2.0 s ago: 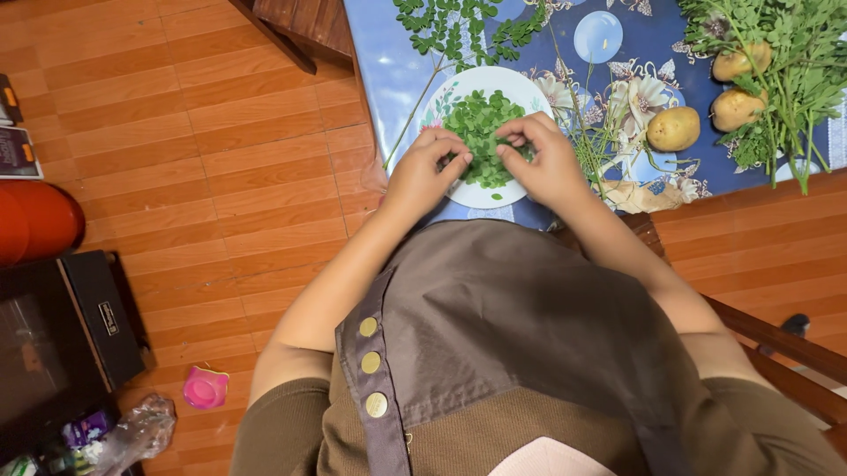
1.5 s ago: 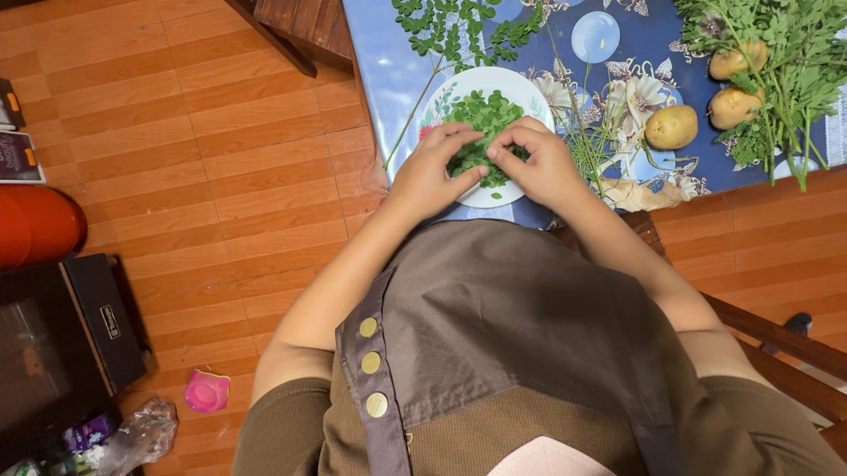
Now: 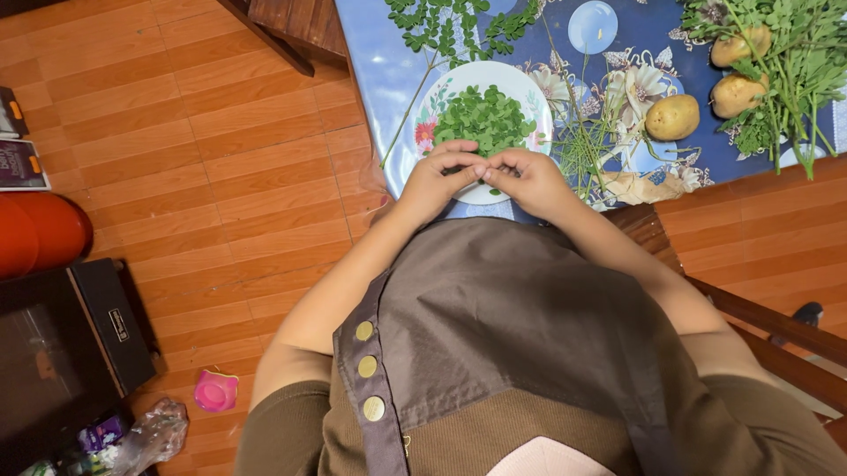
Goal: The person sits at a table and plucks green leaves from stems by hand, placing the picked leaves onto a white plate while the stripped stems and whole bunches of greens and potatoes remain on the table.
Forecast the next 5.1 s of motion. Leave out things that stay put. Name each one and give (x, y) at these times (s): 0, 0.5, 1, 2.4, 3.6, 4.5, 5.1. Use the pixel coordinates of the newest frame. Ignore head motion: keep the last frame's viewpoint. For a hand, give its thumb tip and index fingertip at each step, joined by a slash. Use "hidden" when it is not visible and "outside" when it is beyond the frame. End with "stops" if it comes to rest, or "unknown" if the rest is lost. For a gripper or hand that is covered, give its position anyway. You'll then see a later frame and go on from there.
small thin moringa sprig: (482, 165) (460, 151) (474, 147) (477, 163) (452, 146) (488, 153) (476, 169)
left hand: (479, 172)/(483, 163) (462, 158)/(462, 145) (475, 167)/(473, 142) (472, 167)/(475, 135) (453, 152)/(452, 133) (474, 162)/(470, 155) (470, 169)/(466, 165)
right hand: (485, 175)/(481, 173) (553, 158)/(560, 141) (502, 150)/(500, 142) (488, 171)/(479, 154) (576, 150)/(585, 137) (504, 149)/(505, 145) (486, 170)/(490, 166)

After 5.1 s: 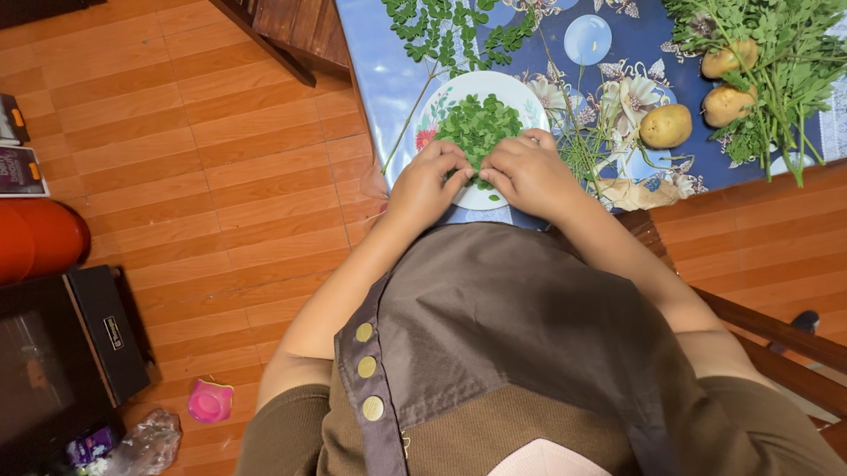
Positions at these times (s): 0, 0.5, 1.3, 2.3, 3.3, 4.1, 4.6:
small thin moringa sprig: (475, 175) (465, 166) (472, 180) (452, 162) (480, 164) (491, 159) (485, 155)
left hand: (469, 174)/(466, 170) (457, 167)/(453, 164) (466, 182)/(464, 181) (447, 168)/(445, 160) (473, 168)/(472, 163) (480, 172)/(475, 148) (466, 167)/(463, 163)
right hand: (485, 175)/(490, 171) (475, 176)/(476, 165) (514, 173)/(516, 171) (511, 142)/(503, 130) (491, 172)/(489, 160) (499, 160)/(502, 155) (500, 160)/(500, 146)

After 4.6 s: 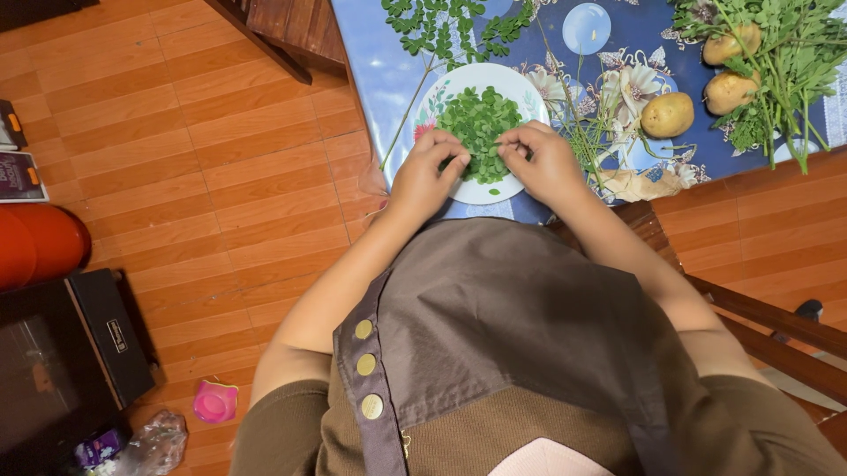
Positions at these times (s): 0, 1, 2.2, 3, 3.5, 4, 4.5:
small thin moringa sprig: (484, 149) (447, 144) (473, 160) (456, 152) (458, 153) (469, 146) (474, 148)
left hand: (465, 161)/(462, 158) (449, 152)/(443, 145) (465, 171)/(460, 153) (456, 158)/(449, 153) (445, 157)/(445, 151) (457, 155)/(452, 142) (461, 149)/(460, 145)
right hand: (499, 154)/(499, 139) (551, 164)/(555, 149) (479, 161)/(480, 154) (572, 160)/(573, 142) (511, 151)/(509, 144) (483, 148)/(484, 140) (484, 157)/(484, 144)

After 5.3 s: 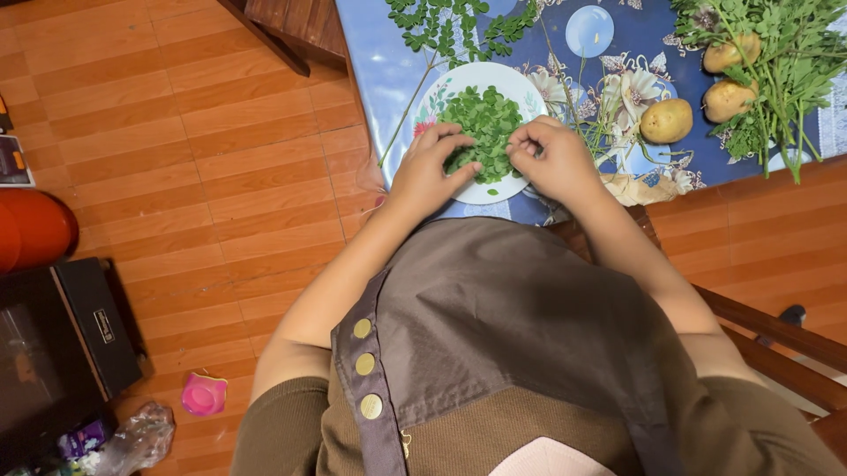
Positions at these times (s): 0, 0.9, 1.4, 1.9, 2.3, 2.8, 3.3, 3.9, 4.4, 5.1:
large leafy moringa branch: (447, 25) (447, 25) (447, 25) (447, 25) (447, 25) (450, 29) (466, 34) (505, 56) (471, 88) (400, 39)
small thin moringa sprig: (496, 151) (457, 145) (446, 140) (453, 145) (472, 161) (574, 159) hidden hidden hidden hidden
left hand: (475, 169)/(468, 146) (449, 152)/(447, 144) (438, 153)/(438, 141) (446, 156)/(445, 150) (467, 163)/(464, 159) (395, 145)/(385, 137) (374, 146)/(368, 148) (398, 177)/(393, 165) (446, 157)/(440, 158) (398, 110)/(395, 97)
right hand: (511, 152)/(513, 147) (504, 157)/(498, 150) (517, 142)/(514, 140) (503, 154)/(498, 152) (474, 168)/(481, 164) (575, 169)/(590, 156) (533, 137)/(533, 127) (497, 120)/(501, 105) (460, 158)/(461, 157) (500, 141)/(503, 137)

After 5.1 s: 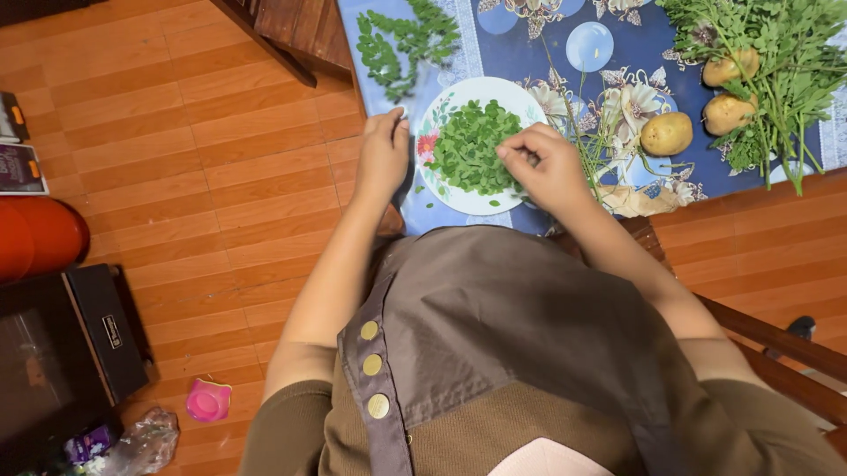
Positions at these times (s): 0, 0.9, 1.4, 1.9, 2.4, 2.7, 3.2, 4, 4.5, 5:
small leafy moringa sprig: (487, 151) (481, 167) (452, 175) (473, 166) (469, 173) (459, 164) stops
left hand: (403, 123)/(400, 111) (475, 180)/(470, 176) (448, 175)/(444, 180) (469, 183)/(469, 180) (460, 187)/(457, 187) (438, 179)/(438, 177) (434, 182)/(434, 178) (455, 187)/(452, 168) (438, 188)/(437, 164) (436, 175)/(435, 160)
right hand: (503, 154)/(505, 150) (495, 155)/(492, 156) (504, 152)/(508, 132) (501, 153)/(492, 145) (498, 154)/(494, 152) (518, 138)/(512, 134) (493, 165)/(488, 150) (474, 170)/(470, 165) (509, 138)/(504, 135) (483, 167)/(475, 154)

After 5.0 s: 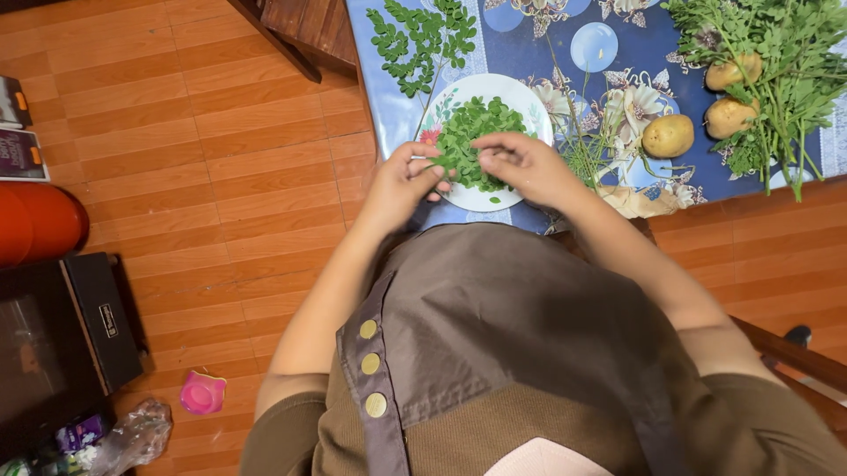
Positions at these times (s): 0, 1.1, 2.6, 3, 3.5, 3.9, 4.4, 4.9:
small leafy moringa sprig: (461, 164) (472, 174) (459, 175) (475, 168) (460, 182) (470, 175) (473, 165) (486, 150)
left hand: (438, 171)/(437, 156) (456, 191)/(459, 190) (456, 183)/(453, 163) (469, 197)/(469, 168) (456, 181)/(461, 184) (463, 178)/(473, 166) (468, 177)/(476, 150) (479, 174)/(474, 147)
right hand: (485, 165)/(477, 151) (497, 149)/(493, 146) (467, 181)/(459, 168) (494, 155)/(485, 164) (557, 132)/(551, 142) (552, 159)/(567, 137) (481, 164)/(479, 158) (499, 141)/(498, 140)

